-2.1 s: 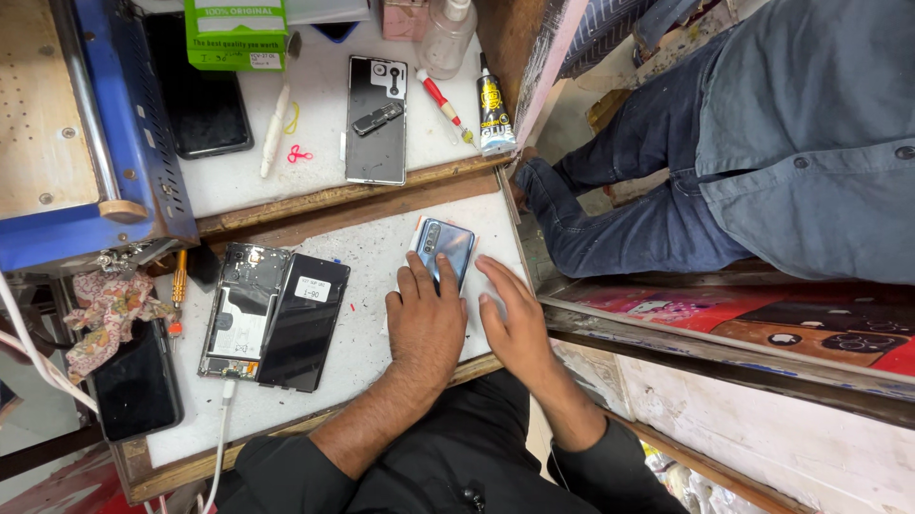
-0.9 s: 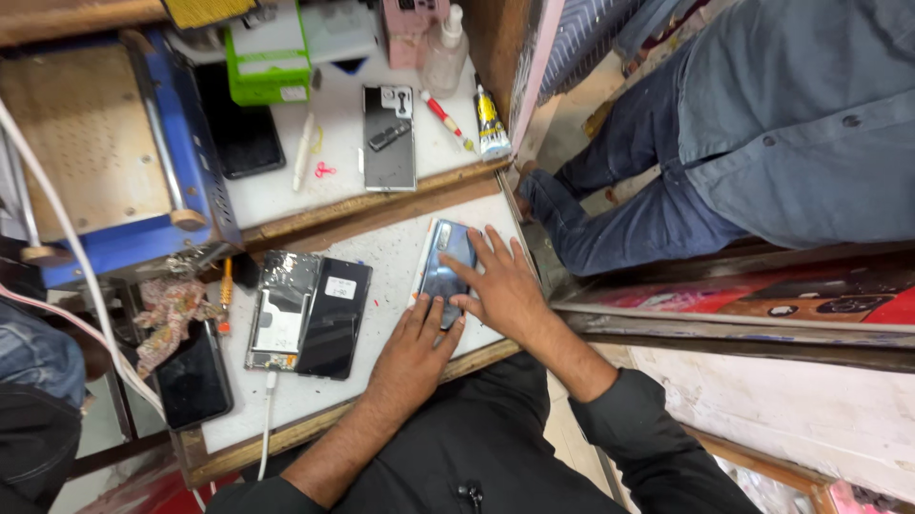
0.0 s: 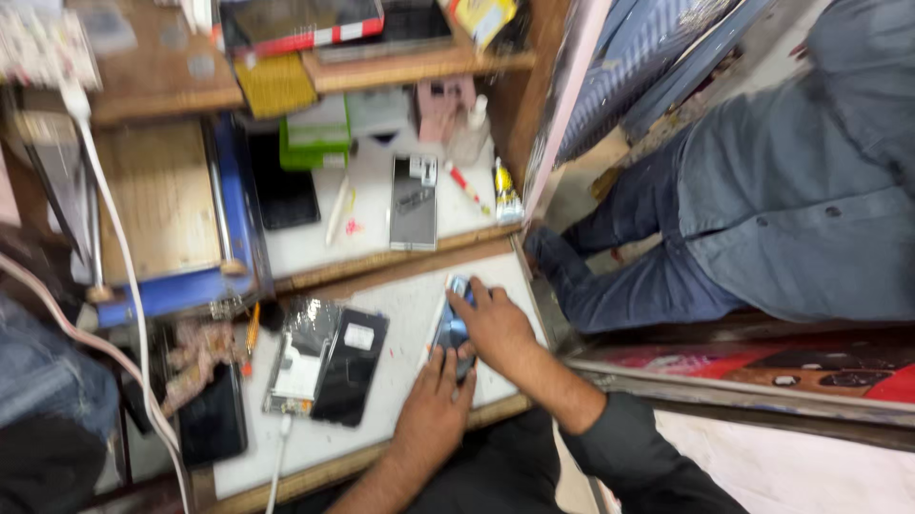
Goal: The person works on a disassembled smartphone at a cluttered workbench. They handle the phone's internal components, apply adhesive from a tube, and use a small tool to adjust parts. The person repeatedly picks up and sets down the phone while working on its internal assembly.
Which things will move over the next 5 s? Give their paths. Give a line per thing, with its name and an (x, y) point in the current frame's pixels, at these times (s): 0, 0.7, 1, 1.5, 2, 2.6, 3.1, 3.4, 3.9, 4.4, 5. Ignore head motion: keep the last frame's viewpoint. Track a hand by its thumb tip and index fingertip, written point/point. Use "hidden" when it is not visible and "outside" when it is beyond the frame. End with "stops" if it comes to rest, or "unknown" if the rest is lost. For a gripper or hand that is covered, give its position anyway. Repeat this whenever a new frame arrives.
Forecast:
left hand: (461, 400)/(468, 369) (462, 394)/(466, 359) (458, 403)/(463, 368) (440, 401)/(453, 379) (475, 468)/(473, 476) (478, 402)/(456, 346) (478, 395)/(460, 346) (477, 392)/(460, 345) (476, 387)/(464, 344) (459, 373)/(462, 344) (462, 340)/(455, 296)
right hand: (464, 355)/(450, 288) (466, 355)/(450, 293) (466, 360)/(451, 295) (466, 359)/(449, 297) (465, 360)/(445, 305) (468, 358)/(448, 303) (472, 367)/(448, 308) (472, 366)/(449, 306) (469, 364)/(456, 307) (475, 360)/(476, 311) (473, 355)/(477, 300)

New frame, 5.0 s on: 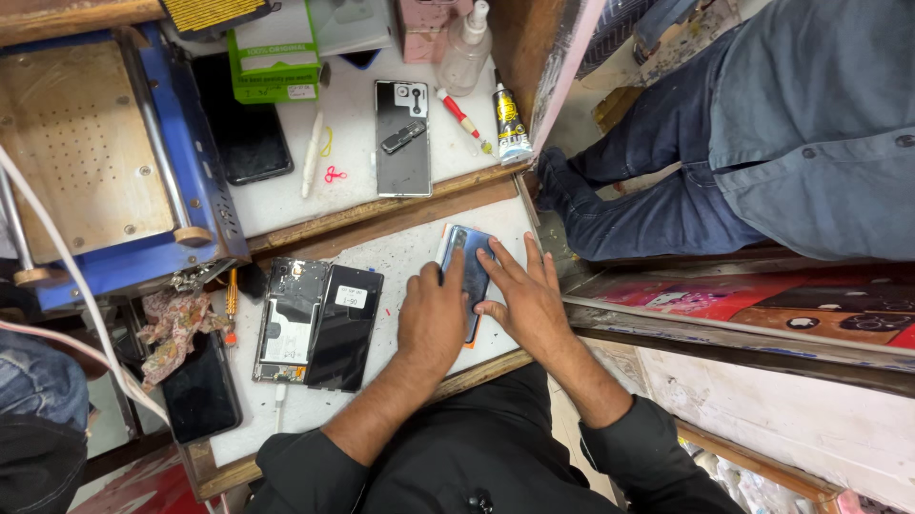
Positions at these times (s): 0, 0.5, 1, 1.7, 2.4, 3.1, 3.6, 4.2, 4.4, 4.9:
blue smartphone with orange-printed screen film: (469, 277) (469, 283) (489, 288) (465, 325) (457, 293) stops
left hand: (464, 300)/(455, 252) (465, 282)/(453, 255) (512, 341)/(505, 298) (453, 303)/(444, 277) outside outside outside (666, 25)/(670, 28) (669, 20)/(678, 26) (672, 49)/(661, 22)
right hand: (476, 314)/(480, 254) (480, 313)/(484, 257) (510, 293)/(499, 256) (471, 325)/(453, 294) (460, 286)/(448, 269) (461, 292)/(449, 280) stops

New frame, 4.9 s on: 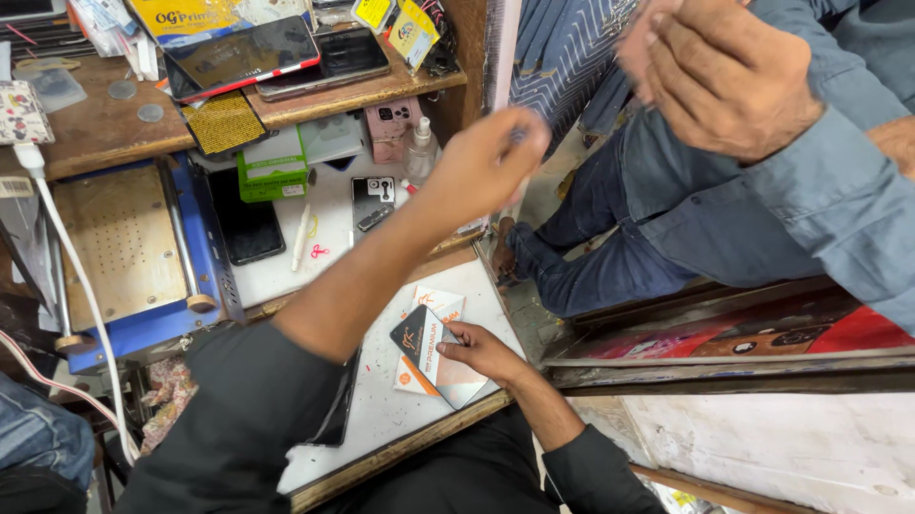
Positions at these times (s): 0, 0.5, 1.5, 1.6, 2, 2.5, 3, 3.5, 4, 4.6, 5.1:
blue smartphone with orange-printed screen film: (436, 356) (432, 368) (461, 382) (461, 382) (452, 389) (430, 392) (433, 393) (450, 412) (453, 424) (426, 415) (390, 390)
white and orange screen protector packet: (433, 323) (433, 323) (433, 323) (433, 323) (433, 323) (433, 323) (433, 323) (433, 323) (433, 323) (424, 338) (447, 335)
left hand: (540, 143)/(537, 128) (403, 344)/(403, 327) (402, 423)/(400, 394) (405, 424)/(398, 392) (423, 378)/(409, 338) (432, 401)/(401, 360) (434, 403)/(409, 369) (410, 409)/(399, 386) (395, 435)/(400, 425) (381, 426)/(391, 419) (343, 415)/(352, 414)
right hand: (439, 350)/(428, 340) (436, 362)/(422, 352) (483, 360)/(439, 376) (485, 358)/(439, 373) (480, 362)/(435, 375) (456, 397)/(438, 383) (454, 412)/(441, 388) (467, 381)/(430, 402) (472, 378)/(425, 423) (453, 358)/(440, 352) (473, 361)/(435, 310)

